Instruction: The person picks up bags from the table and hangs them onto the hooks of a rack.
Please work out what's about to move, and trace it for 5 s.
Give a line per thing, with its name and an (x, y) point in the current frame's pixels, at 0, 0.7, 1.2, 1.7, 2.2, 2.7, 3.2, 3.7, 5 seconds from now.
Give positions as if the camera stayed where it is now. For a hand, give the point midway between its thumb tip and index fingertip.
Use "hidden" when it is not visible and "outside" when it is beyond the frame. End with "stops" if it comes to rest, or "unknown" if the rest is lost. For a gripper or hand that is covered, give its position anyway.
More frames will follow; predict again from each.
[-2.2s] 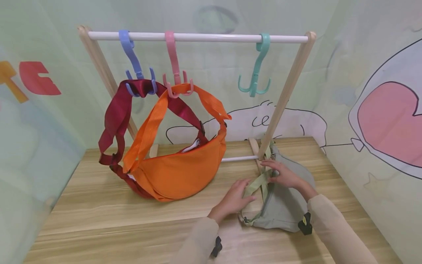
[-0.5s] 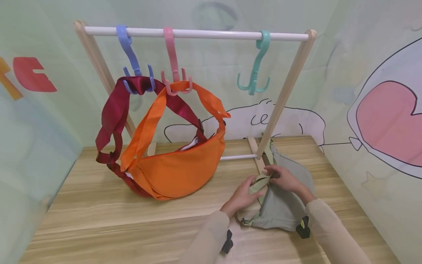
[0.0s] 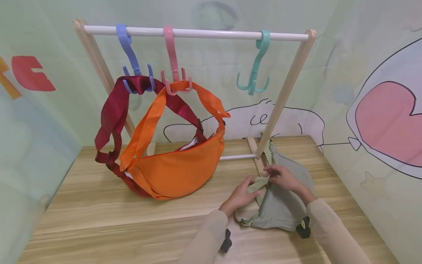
left hand: (249, 182) (251, 181) (250, 180) (248, 177) (244, 174) (248, 181) (241, 177) (241, 176) (231, 168)

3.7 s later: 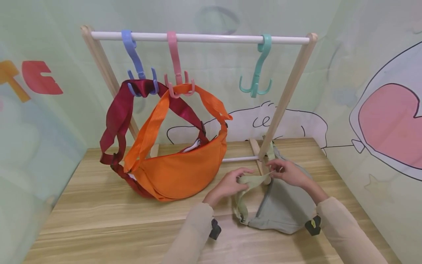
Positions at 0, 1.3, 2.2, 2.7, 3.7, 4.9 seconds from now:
gray-green shoulder bag: (284, 202) (282, 201) (279, 201) (277, 202) (272, 203) (266, 201)
left hand: (243, 178) (234, 170) (227, 162) (224, 157) (223, 154) (224, 141)
right hand: (260, 170) (257, 168) (257, 163) (259, 161) (263, 156) (270, 139)

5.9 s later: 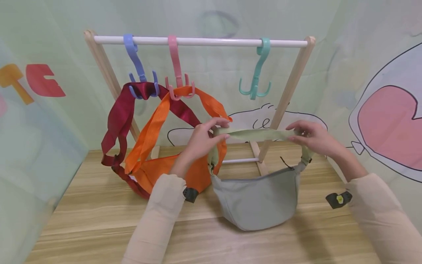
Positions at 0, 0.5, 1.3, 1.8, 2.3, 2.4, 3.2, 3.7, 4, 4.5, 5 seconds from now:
gray-green shoulder bag: (257, 195) (254, 190) (250, 182) (250, 180) (247, 173) (247, 172) (246, 163) (247, 157) (246, 157) (247, 154) (247, 152)
left hand: (222, 130) (220, 124) (219, 123) (219, 122) (219, 118) (219, 117) (221, 109) (222, 102) (223, 99) (223, 94) (223, 91)
right hand: (279, 135) (283, 128) (288, 125) (287, 122) (287, 118) (288, 116) (290, 105) (292, 99) (293, 95) (291, 90) (289, 86)

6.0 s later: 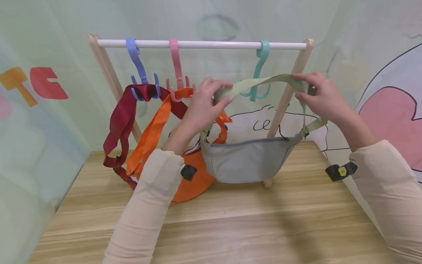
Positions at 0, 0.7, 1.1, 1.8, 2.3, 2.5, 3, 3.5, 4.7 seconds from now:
right hand: (284, 85) (283, 86) (282, 85) (279, 84) (280, 87) (280, 89) (282, 91) (283, 92) (285, 94)

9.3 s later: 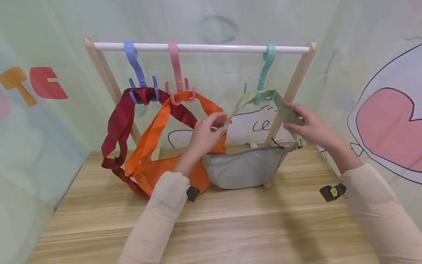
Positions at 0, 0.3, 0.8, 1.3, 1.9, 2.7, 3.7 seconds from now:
left hand: (220, 122) (218, 125) (215, 128) (208, 128) (200, 130) (184, 138) (174, 153)
right hand: (275, 115) (275, 116) (276, 115) (278, 115) (282, 114) (288, 114) (286, 125)

